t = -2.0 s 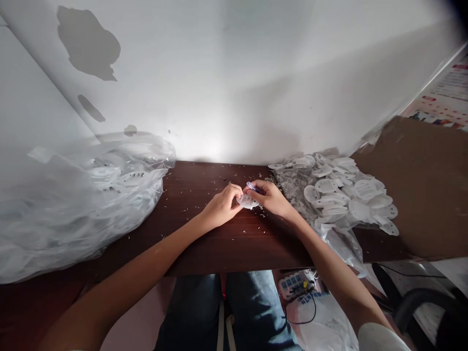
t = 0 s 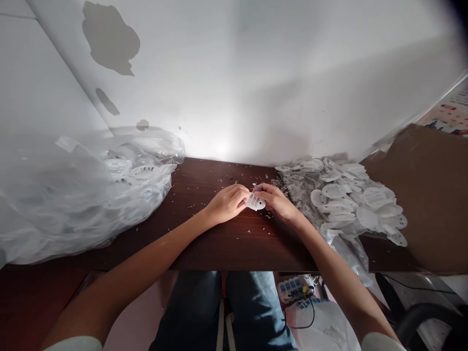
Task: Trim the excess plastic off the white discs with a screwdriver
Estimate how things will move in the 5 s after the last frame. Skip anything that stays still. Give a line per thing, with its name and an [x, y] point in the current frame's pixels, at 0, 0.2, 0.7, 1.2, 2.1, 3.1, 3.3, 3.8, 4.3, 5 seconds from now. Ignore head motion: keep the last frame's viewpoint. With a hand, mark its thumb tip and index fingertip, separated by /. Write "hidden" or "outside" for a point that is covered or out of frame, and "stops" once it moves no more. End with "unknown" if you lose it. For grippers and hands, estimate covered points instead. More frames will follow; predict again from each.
white plastic disc: [255, 202] [253, 202] [252, 202] [252, 204] [237, 178] [242, 184] [242, 185] [240, 181] [239, 182] [240, 185]
small purple screwdriver: [257, 187] [258, 187] [258, 188] [258, 189] [253, 189] [255, 193] [255, 193] [256, 192] [255, 194] [249, 194]
left hand: [246, 200]/[247, 203] [247, 200]/[249, 196] [244, 199]/[249, 198] [245, 201]/[251, 199] [243, 186]/[232, 175] [246, 191]/[238, 181] [246, 192]/[238, 181] [245, 188]/[234, 177] [244, 189]/[236, 179] [242, 192]/[238, 183]

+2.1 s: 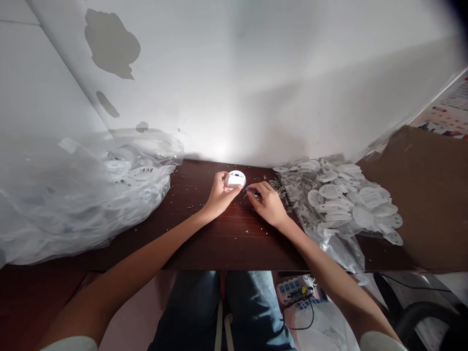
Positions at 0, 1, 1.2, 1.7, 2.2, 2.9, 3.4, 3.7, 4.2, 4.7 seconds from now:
white plastic disc: [235, 179] [240, 185] [241, 186] [238, 182] [237, 183] [238, 186] [236, 183] [238, 183] [241, 188] [238, 185]
left hand: [241, 187]/[230, 176] [245, 192]/[236, 182] [244, 192]/[236, 182] [243, 189]/[232, 178] [242, 190]/[234, 180] [241, 192]/[236, 184] [242, 189]/[235, 180] [245, 190]/[245, 181] [242, 192]/[247, 184] [243, 191]/[245, 187]
right hand: [249, 194]/[247, 190] [249, 195]/[248, 194] [249, 196]/[249, 194] [249, 194]/[248, 191] [249, 195]/[248, 193] [249, 196]/[249, 200] [249, 192]/[249, 191] stops

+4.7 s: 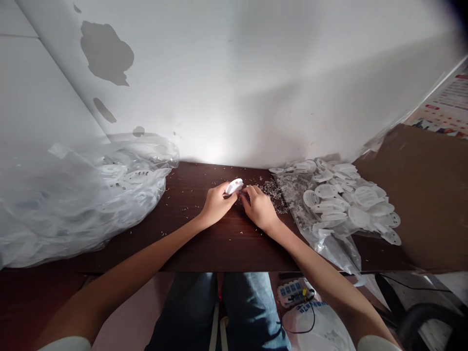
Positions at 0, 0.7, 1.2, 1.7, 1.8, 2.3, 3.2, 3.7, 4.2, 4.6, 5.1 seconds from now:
white plastic disc: [233, 187] [159, 149] [122, 164] [114, 166] stops
white plastic disc: [311, 199] [311, 199] [311, 199] [311, 199] [311, 199] [312, 196] [302, 187] [235, 169] [243, 189] stops
small purple screwdriver: [244, 193] [253, 191] [251, 189] [248, 191] [249, 191] [248, 192] [246, 194] [274, 178] [268, 186] stops
left hand: [237, 193]/[239, 189] [166, 160]/[160, 147] [148, 165]/[133, 163] [304, 188]/[299, 189] [311, 191]/[304, 193] [310, 193]/[307, 193] [302, 182]/[301, 181] [238, 169]/[238, 165] [242, 188]/[241, 186] [239, 181]/[242, 185] [244, 183]/[241, 183]
right hand: [243, 196]/[243, 196] [249, 191]/[249, 189] [249, 189]/[250, 186] [249, 191]/[245, 188] [249, 191]/[246, 189] [247, 192]/[246, 190] [247, 194]/[245, 194] [269, 179]/[269, 179] [265, 187]/[263, 188] [266, 186]/[264, 188] [269, 187]/[266, 188]

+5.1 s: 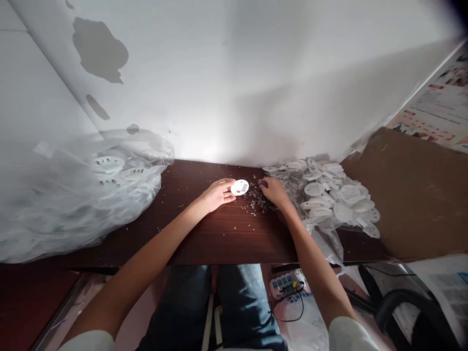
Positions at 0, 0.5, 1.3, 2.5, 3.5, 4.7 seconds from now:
left hand: [237, 181]/[235, 181] [235, 182]/[234, 181] [234, 178]/[236, 180] [237, 182]/[234, 191] [238, 183]/[237, 187] [242, 185]/[247, 185]
right hand: [262, 185]/[259, 186] [262, 179]/[261, 180] [254, 183]/[249, 180] [248, 184]/[252, 188] [249, 183]/[251, 187] [250, 179]/[250, 180]

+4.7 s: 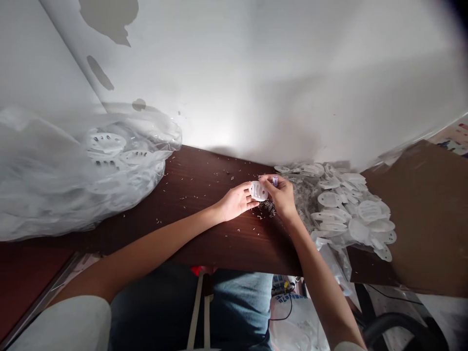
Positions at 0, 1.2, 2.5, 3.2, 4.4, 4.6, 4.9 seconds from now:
white plastic disc: [258, 191] [253, 186] [247, 182] [251, 187] [245, 182] [241, 177] [240, 178]
small purple screwdriver: [274, 181] [267, 185] [265, 184] [267, 198] [260, 189] [259, 188] [255, 187]
left hand: [252, 183]/[258, 184] [248, 177]/[251, 180] [253, 186]/[251, 187] [249, 175]/[257, 189] [250, 187]/[253, 174] [247, 182]/[248, 170] [245, 181]/[247, 170]
right hand: [262, 179]/[262, 179] [259, 183]/[254, 181] [254, 185]/[256, 185] [262, 195]/[259, 190] [255, 188]/[253, 191] [253, 187]/[252, 189] [253, 187]/[248, 184]

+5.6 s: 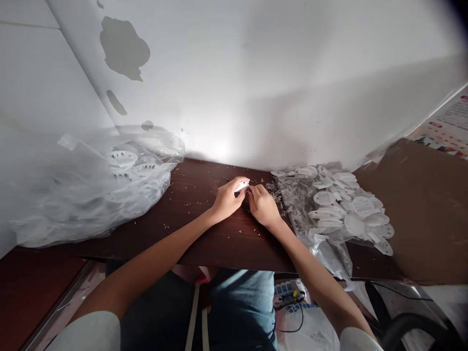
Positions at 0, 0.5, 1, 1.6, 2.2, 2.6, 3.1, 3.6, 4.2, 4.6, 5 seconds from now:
white plastic disc: [242, 185] [239, 182] [231, 182] [237, 185] [234, 178] [241, 181] [252, 191] [258, 196] stops
small purple screwdriver: [250, 191] [251, 189] [281, 180] [270, 187] [276, 186] [267, 185] [272, 182] [265, 186] [262, 186] [261, 187] [263, 184]
left hand: [244, 189]/[249, 181] [245, 187]/[245, 174] [238, 178]/[233, 177] [245, 184]/[240, 178] [239, 181]/[236, 173] [243, 186]/[246, 178] [246, 193]/[252, 192] [249, 199]/[252, 195] stops
right hand: [250, 193]/[247, 194] [250, 189]/[245, 190] [274, 181]/[278, 181] [267, 189]/[267, 192] [273, 190]/[274, 191] [265, 186]/[263, 188] [266, 185]/[266, 185] [258, 190]/[259, 190] [258, 191]/[258, 191] [258, 191]/[257, 192] [258, 187]/[261, 191]

